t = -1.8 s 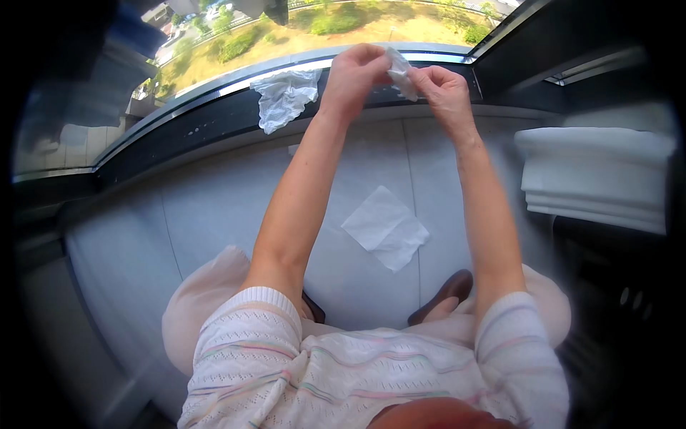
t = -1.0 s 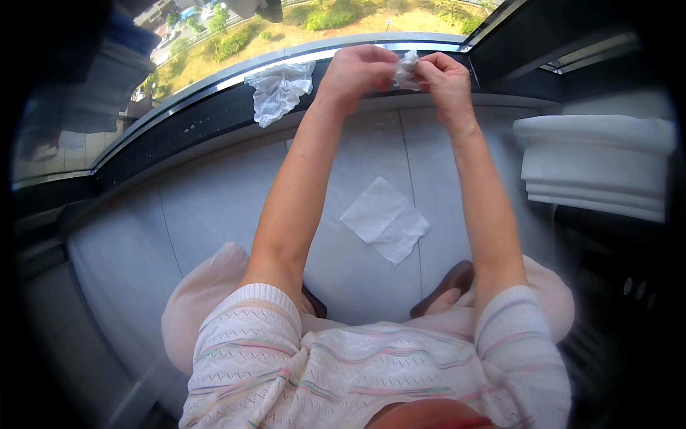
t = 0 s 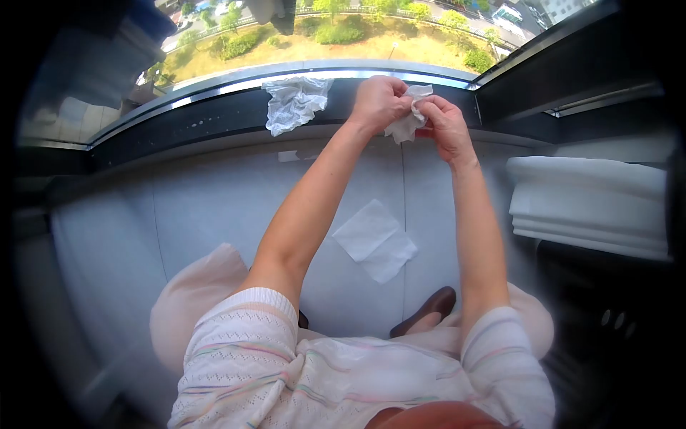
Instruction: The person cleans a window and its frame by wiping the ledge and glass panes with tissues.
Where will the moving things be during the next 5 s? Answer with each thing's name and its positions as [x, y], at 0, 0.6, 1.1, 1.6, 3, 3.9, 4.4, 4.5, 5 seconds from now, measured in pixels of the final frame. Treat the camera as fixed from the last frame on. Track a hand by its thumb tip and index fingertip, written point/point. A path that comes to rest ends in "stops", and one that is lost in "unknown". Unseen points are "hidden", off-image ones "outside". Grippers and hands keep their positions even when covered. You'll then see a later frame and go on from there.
crumpled soiled white tissue: [408, 116] [400, 61] [397, 65] [402, 60] [434, 66] [449, 58] [446, 64] [446, 60] [453, 54]
left hand: [411, 102]/[409, 96] [371, 88]/[374, 88] stops
right hand: [420, 103]/[417, 108] [416, 49]/[409, 51] [411, 52]/[403, 59] [417, 46]/[407, 57] [451, 57]/[441, 62] [467, 52]/[457, 56] [464, 57]/[453, 62] [465, 55]/[454, 60] [473, 47]/[461, 51]

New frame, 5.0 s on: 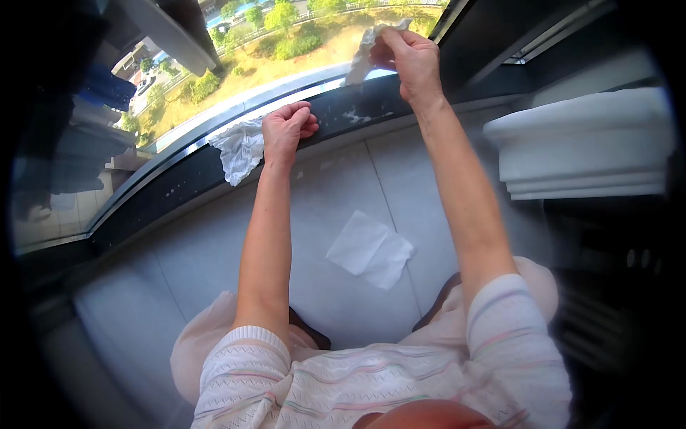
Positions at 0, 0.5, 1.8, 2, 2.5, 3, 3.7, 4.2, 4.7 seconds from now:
crumpled soiled white tissue: [368, 45] [363, 59] [399, 58] [411, 40] [417, 41] [413, 39] [385, 76] [427, 92] [436, 101]
crumpled white tissue: [239, 148] [239, 148] [239, 148] [239, 148] [239, 148] [239, 148] [239, 148] [261, 135] [381, 93]
left hand: [307, 107]/[310, 106] [306, 108]/[310, 106] [307, 105]/[310, 103] [306, 108]/[309, 106] [307, 108]/[310, 106] [307, 108]/[310, 106] [285, 111]/[288, 106] [264, 134]/[251, 130] [390, 109]/[393, 101]
right hand: [387, 28]/[376, 38] [377, 42]/[368, 52] [421, 41]/[411, 48] [445, 24]/[434, 29] [443, 31]/[432, 33] [439, 26]/[428, 27] [412, 58]/[400, 56] [451, 81]/[433, 79] [463, 87]/[445, 83]

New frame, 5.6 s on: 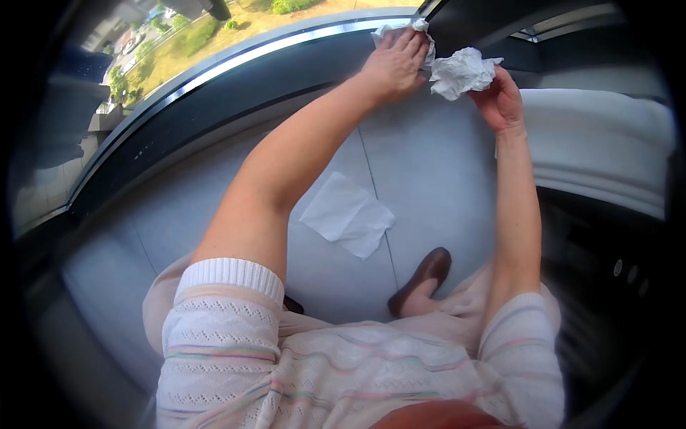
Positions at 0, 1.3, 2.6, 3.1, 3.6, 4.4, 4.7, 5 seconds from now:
crumpled soiled white tissue: [463, 73] [452, 73] [404, 133] [413, 133] stops
crumpled white tissue: [407, 41] [394, 61] [424, 55] [235, 87] [143, 143] [88, 205] [80, 210] [79, 212]
left hand: [418, 75]/[422, 43] [391, 88]/[400, 80] [410, 90]/[421, 80] [229, 134]/[227, 91] [176, 170]/[138, 146] [102, 215]/[81, 202] [90, 216]/[73, 205] [88, 218]/[76, 210]
right hand: [492, 65]/[478, 59] [483, 62]/[468, 53] [421, 122]/[419, 126] [408, 101]/[409, 102] [356, 101]/[360, 102] [236, 105]/[239, 106] [236, 109]/[237, 109] [229, 111]/[230, 110]

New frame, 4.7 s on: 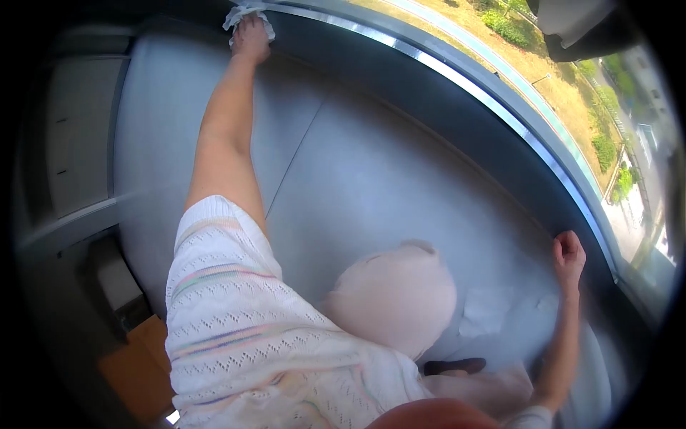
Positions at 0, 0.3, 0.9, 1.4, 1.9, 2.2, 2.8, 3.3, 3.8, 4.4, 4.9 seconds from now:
crumpled white tissue: [249, 23] [244, 22] [405, 84] [565, 294] [558, 280] [550, 298] hidden [633, 287] [648, 324] [635, 310] [613, 281]
left hand: [260, 44]/[252, 11] [254, 43]/[246, 20] [406, 119]/[418, 84] [578, 289]/[572, 279] [557, 278]/[561, 274] [555, 292]/[562, 293] [484, 206]/[506, 169] [493, 191]/[508, 158] [495, 173]/[501, 149] [493, 169]/[497, 146] [496, 173]/[505, 148]
right hand: [559, 240]/[561, 244] [560, 242]/[562, 244] [557, 242]/[555, 241] [584, 251]/[566, 239] [566, 300]/[558, 281] [558, 300]/[549, 293] unknown

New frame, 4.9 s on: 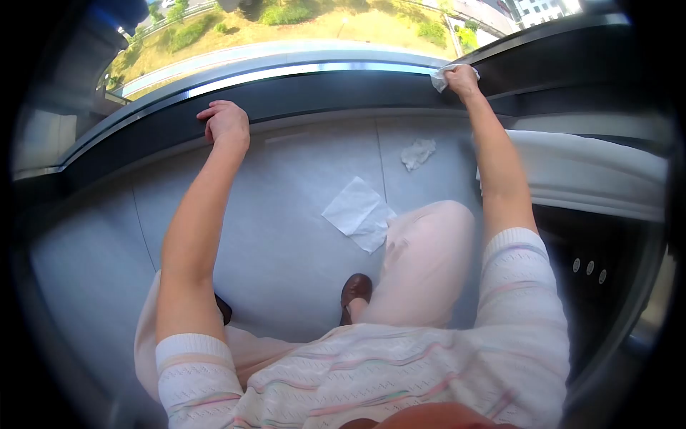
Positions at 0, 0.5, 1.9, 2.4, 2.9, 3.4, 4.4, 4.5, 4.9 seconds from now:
crumpled white tissue: [444, 77] [313, 59] [252, 73] [234, 81] outside hidden hidden hidden [196, 57]
left hand: [222, 125]/[213, 106] [227, 122]/[215, 101] [228, 125]/[221, 104] [228, 125]/[219, 105] [230, 127]/[222, 106] [231, 124]/[220, 105] [227, 125]/[214, 105] [229, 125]/[215, 104] [228, 140]/[213, 111]
right hand: [444, 73]/[446, 76] [314, 53]/[321, 58] [255, 64]/[258, 64] [235, 75]/[239, 77] outside unknown

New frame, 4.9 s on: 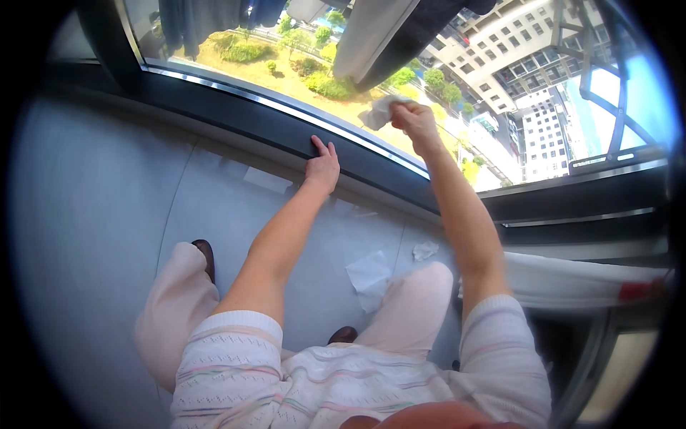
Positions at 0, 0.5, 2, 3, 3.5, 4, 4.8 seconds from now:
crumpled white tissue: [382, 112] [319, 64] [313, 165] [235, 61] outside [213, 63] [220, 68]
left hand: [324, 172]/[326, 144] [320, 176]/[324, 149] [305, 148]/[309, 150] [242, 68]/[226, 50] outside [204, 63]/[202, 61] [212, 60]/[213, 58]
right hand: [392, 105]/[387, 111] [330, 59]/[327, 64] [331, 171]/[328, 176] [327, 156]/[334, 160] [326, 156]/[333, 159] [322, 138]/[317, 135] [431, 203]/[448, 171]

